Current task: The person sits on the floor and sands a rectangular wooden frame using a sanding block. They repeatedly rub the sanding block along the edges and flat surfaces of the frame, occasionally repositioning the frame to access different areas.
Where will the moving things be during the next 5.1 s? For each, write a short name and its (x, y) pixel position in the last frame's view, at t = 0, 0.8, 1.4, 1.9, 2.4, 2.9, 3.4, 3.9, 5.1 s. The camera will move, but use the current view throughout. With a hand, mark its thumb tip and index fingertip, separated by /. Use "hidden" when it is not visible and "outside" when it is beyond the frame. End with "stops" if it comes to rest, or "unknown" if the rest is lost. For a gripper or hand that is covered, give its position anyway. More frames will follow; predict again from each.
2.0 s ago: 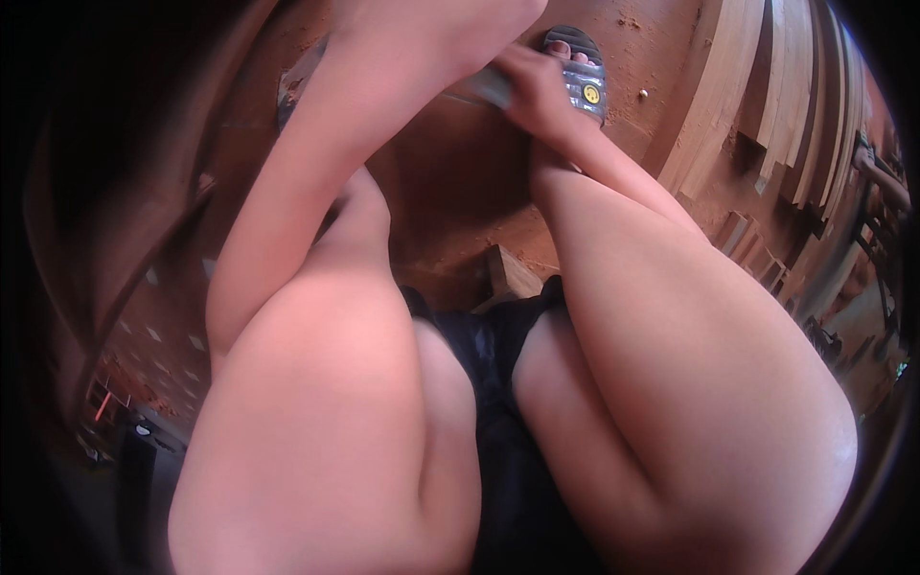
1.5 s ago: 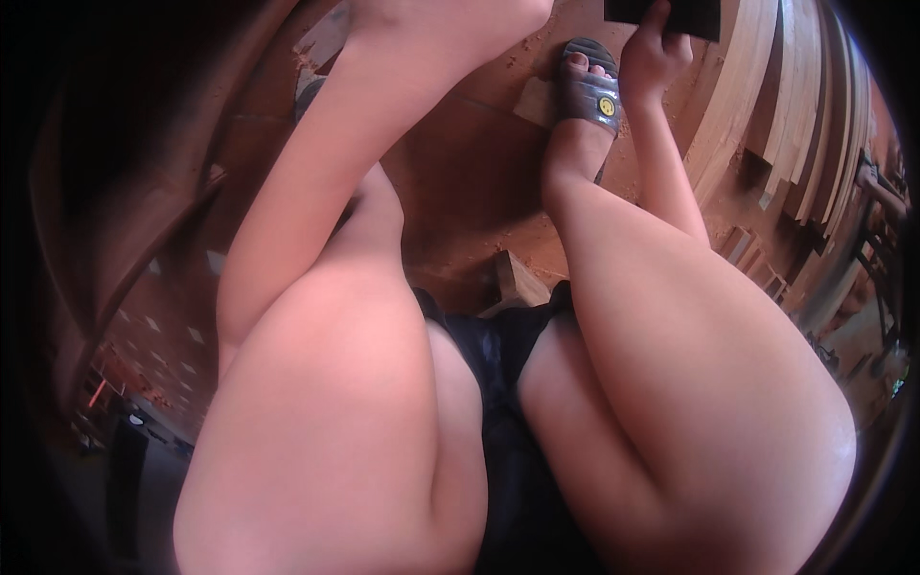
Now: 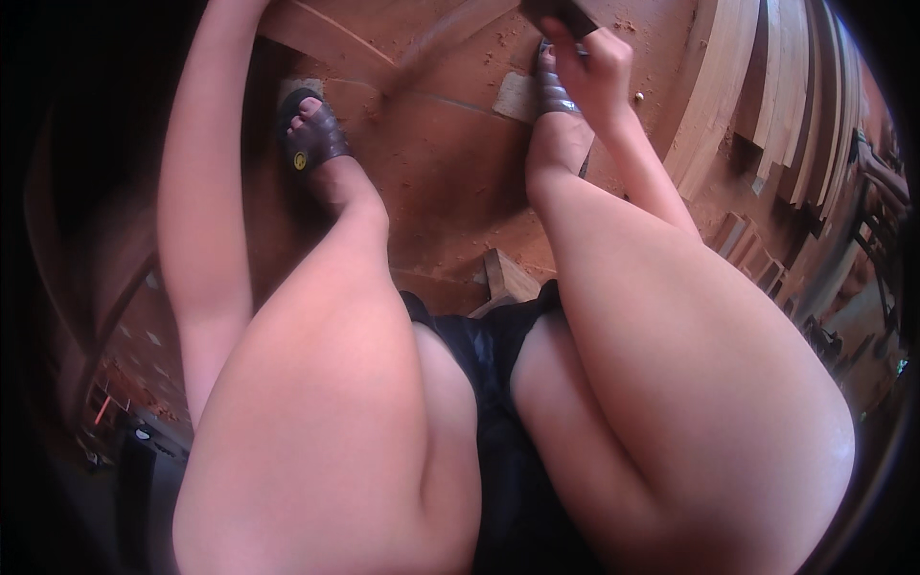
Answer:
rectangular wooden framed panel: (381, 29) (450, 56) (449, 57) (453, 58) (450, 65) (452, 61) (456, 62) hidden (468, 59)
thin dark gray sanding plate: (558, 14) (615, 21) (537, 2) outside (498, 6) outside (506, 2) (463, 7) hidden
left hand: outside outside (401, 28)/outside (420, 60)/(409, 15) (400, 71)/(378, 4) (402, 63)/(383, 3) (411, 71)/(399, 5) unknown
right hand: (550, 28)/(548, 9) (605, 19)/(599, 22) outside outside outside/(440, 4) outside outside outside outside

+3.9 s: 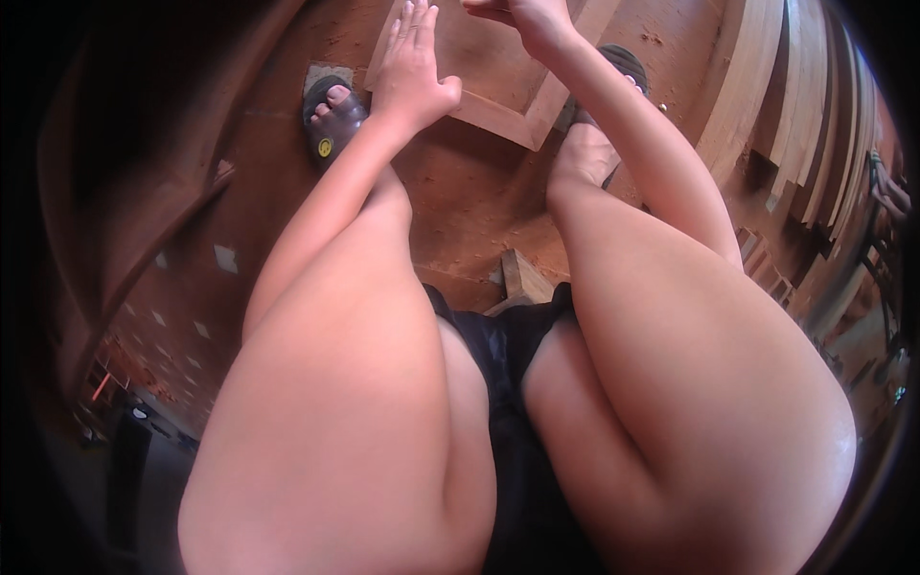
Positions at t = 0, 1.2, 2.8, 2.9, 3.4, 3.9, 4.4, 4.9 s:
rectangular wooden framed panel: hidden (502, 57) (502, 55) (502, 55) (483, 53) (500, 40) (488, 59) (490, 55)
thin dark gray sanding plate: (496, 6) hidden (491, 68) (500, 94) (530, 15) (479, 72) (503, 24) (541, 12)
right hand: outside outside (513, 54)/(495, 35) (514, 98)/(493, 80) (525, 4)/outside (499, 88)/(500, 72) (501, 22)/(503, 18) outside

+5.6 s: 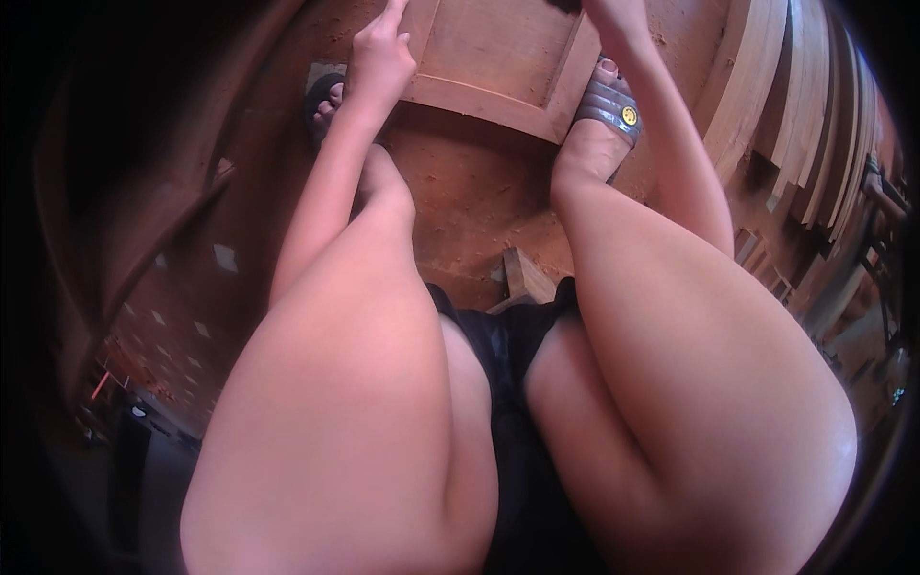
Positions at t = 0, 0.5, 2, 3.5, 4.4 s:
thin dark gray sanding plate: (565, 4) (533, 1) (515, 35) (538, 45) hidden
left hand: (401, 32)/outside (406, 31)/outside (325, 50)/(300, 34) (500, 58)/(524, 32) outside
right hand: outside outside (532, 36)/(527, 28) (521, 87)/(508, 63) outside

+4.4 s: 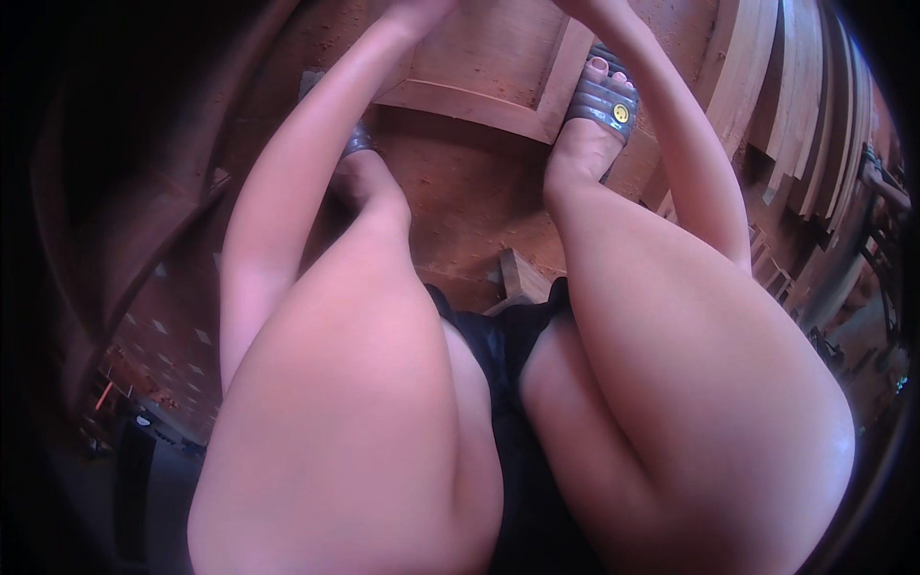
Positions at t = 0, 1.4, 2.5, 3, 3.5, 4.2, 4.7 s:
thin dark gray sanding plate: hidden (463, 18) (459, 93) (465, 15) (455, 29) (443, 87) (459, 25)
left hand: outside (424, 20)/outside (412, 117)/(450, 84) (415, 15)/outside (409, 43)/(446, 15) (396, 97)/(422, 77) (422, 35)/(443, 28)
right hand: outside (493, 17)/(472, 4) (494, 104)/(465, 77) (501, 19)/(478, 3) (489, 22)/(469, 11) (488, 85)/(450, 71) (489, 18)/outside

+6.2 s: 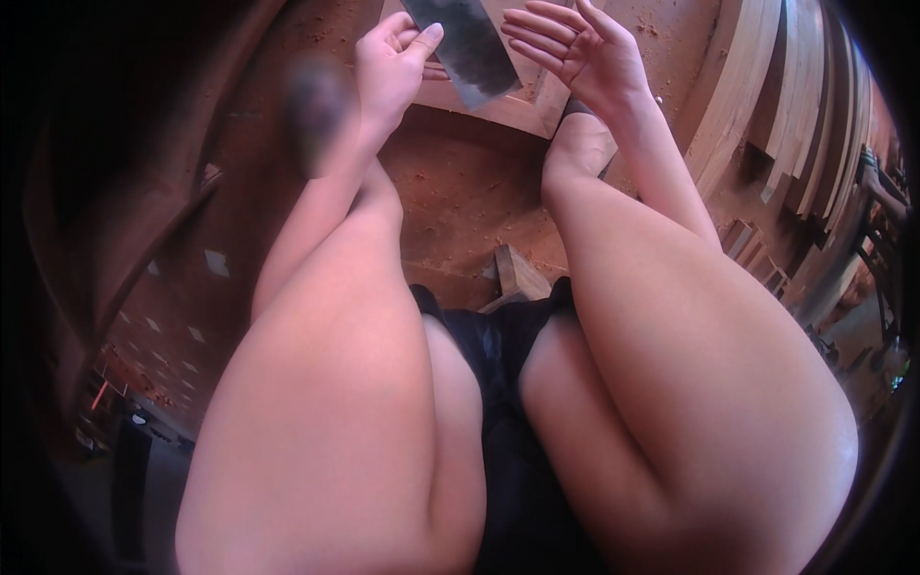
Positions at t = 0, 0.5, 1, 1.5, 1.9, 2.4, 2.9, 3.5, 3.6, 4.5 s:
rectangular wooden framed panel: (482, 50) (482, 50) (482, 50) (482, 50) (482, 50) (466, 40) (443, 37) (455, 34) (463, 33) (506, 19)
thin dark gray sanding plate: (464, 46) (464, 62) (487, 21) (465, 98) (499, 14) (447, 84) (499, 48) (568, 10) (566, 27) (502, 61)
left hand: (437, 27)/(441, 23) (432, 39)/(441, 36) (459, 33)/(477, 11) (455, 108)/(470, 83) (400, 76)/(367, 25) (382, 89)/(386, 13) (325, 39)/outside (327, 33)/(314, 23) (330, 30)/(326, 8) (374, 14)/outside
right hand: outside/(526, 5) outside/(526, 2) (504, 27)/(500, 9) (494, 96)/(471, 83) (483, 24)/(478, 12) (471, 83)/(444, 70) outside (582, 23)/(566, 13) (583, 28)/(572, 21) (524, 69)/(483, 40)

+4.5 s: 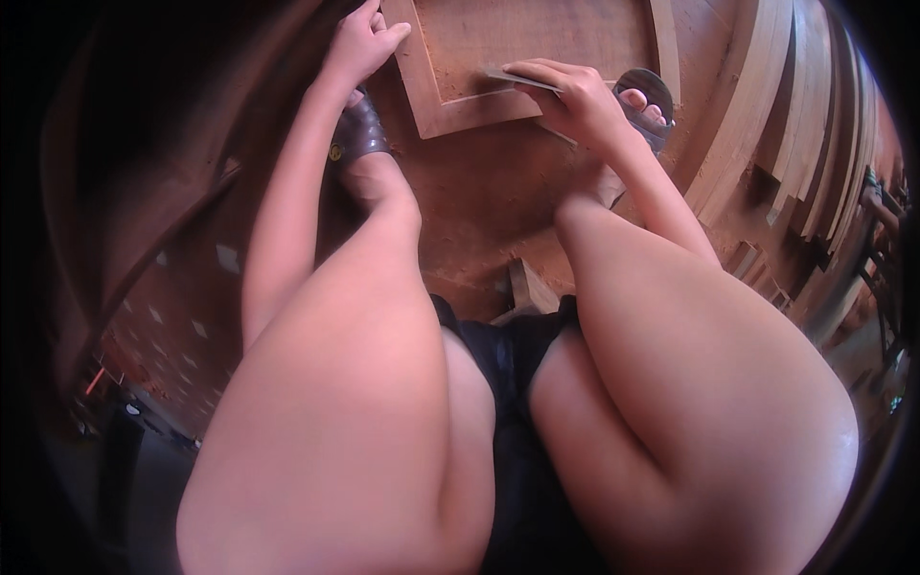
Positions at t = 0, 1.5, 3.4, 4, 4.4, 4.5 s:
rectangular wooden framed panel: (529, 39) (552, 53) stops
thin dark gray sanding plate: (525, 79) (527, 102) (516, 40) (533, 103) (518, 26) (505, 49)
left hand: (402, 25)/outside (499, 116)/(522, 99) (495, 61)/(525, 45) (519, 142)/(547, 125) (433, 45)/(444, 6) (430, 41)/(450, 2)
right hand: (545, 89)/(508, 58) (543, 104)/(510, 82) (532, 37)/(511, 6) (553, 105)/(514, 78) (551, 26)/outside (529, 48)/(496, 19)

